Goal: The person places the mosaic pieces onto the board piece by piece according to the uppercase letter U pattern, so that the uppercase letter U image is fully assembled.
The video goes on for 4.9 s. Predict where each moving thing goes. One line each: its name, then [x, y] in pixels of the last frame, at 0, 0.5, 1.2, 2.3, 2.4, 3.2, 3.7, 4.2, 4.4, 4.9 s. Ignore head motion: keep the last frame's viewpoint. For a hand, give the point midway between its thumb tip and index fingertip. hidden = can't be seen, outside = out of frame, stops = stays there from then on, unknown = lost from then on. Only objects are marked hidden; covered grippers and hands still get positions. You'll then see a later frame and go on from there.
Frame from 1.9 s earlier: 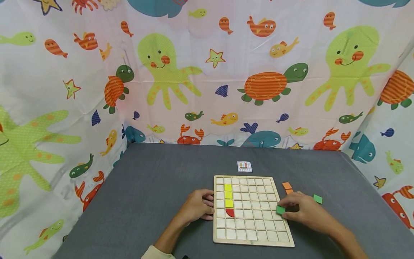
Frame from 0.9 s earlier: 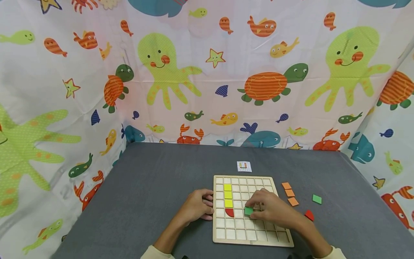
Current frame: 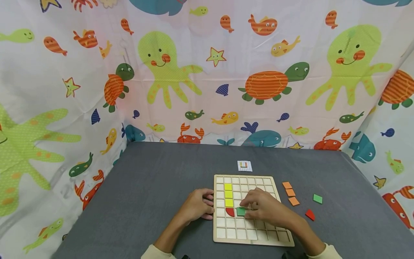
green square tile: [318, 199] [318, 199] [318, 199] hidden hidden [318, 198] [318, 199] [317, 197] [315, 197] [306, 194]
right hand: [242, 210] [240, 210] [251, 205] [292, 188] [297, 188] [314, 194] [317, 197] [315, 196] [314, 195] [304, 193]

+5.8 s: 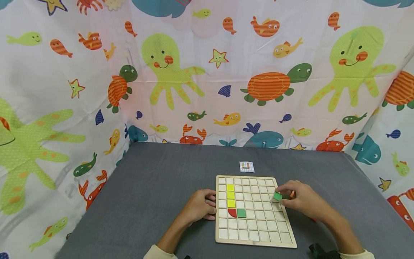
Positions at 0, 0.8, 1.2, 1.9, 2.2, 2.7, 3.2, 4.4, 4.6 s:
green square tile: [278, 197] [253, 212] stops
right hand: [276, 197] [253, 210] [251, 213] [250, 212] [253, 208] [264, 201] [285, 204] [310, 213] [310, 214]

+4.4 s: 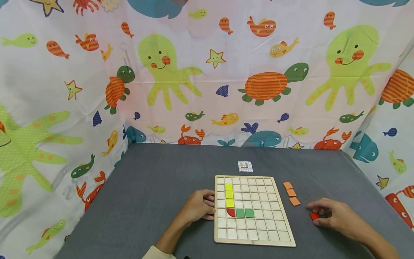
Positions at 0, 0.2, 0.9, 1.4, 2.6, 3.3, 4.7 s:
red quarter-circle tile: [314, 216] [313, 215] [298, 212] [280, 210] [259, 214] stops
right hand: [309, 212] [308, 213] [292, 209] [274, 208] [255, 210] [260, 207] [294, 203]

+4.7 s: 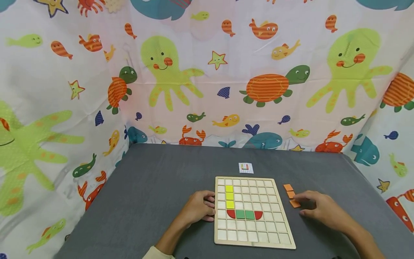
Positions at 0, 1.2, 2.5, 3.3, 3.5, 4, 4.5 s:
orange square tile: [295, 204] [297, 209] [270, 203] [258, 204] stops
right hand: [295, 205] [295, 209] [268, 203] [256, 203] [257, 204] [258, 203] [269, 198]

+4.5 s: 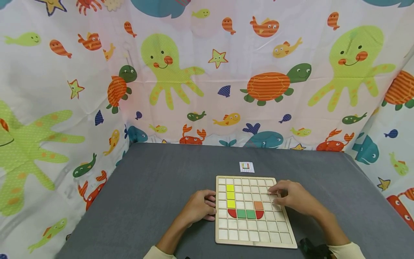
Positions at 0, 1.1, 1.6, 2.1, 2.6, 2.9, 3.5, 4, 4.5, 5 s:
orange square tile: hidden [293, 195] [294, 195] [292, 195] [286, 194] [281, 193] [264, 195] [257, 196] stops
right hand: [270, 197] [290, 193] [294, 195] [292, 194] [285, 194] [280, 193] [262, 194] [257, 195] [257, 195] [263, 191]

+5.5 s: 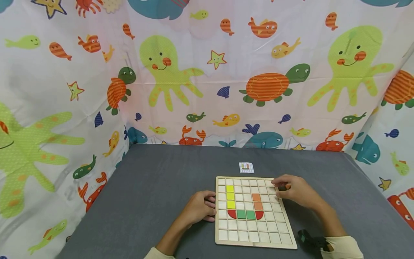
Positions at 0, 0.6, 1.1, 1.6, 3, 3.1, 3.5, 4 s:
orange square tile: [289, 186] [289, 186] [290, 188] [290, 190] [269, 188] [266, 188] [260, 189] hidden
right hand: [273, 188] [283, 188] [287, 188] [290, 189] [269, 188] [266, 188] [259, 189] unknown

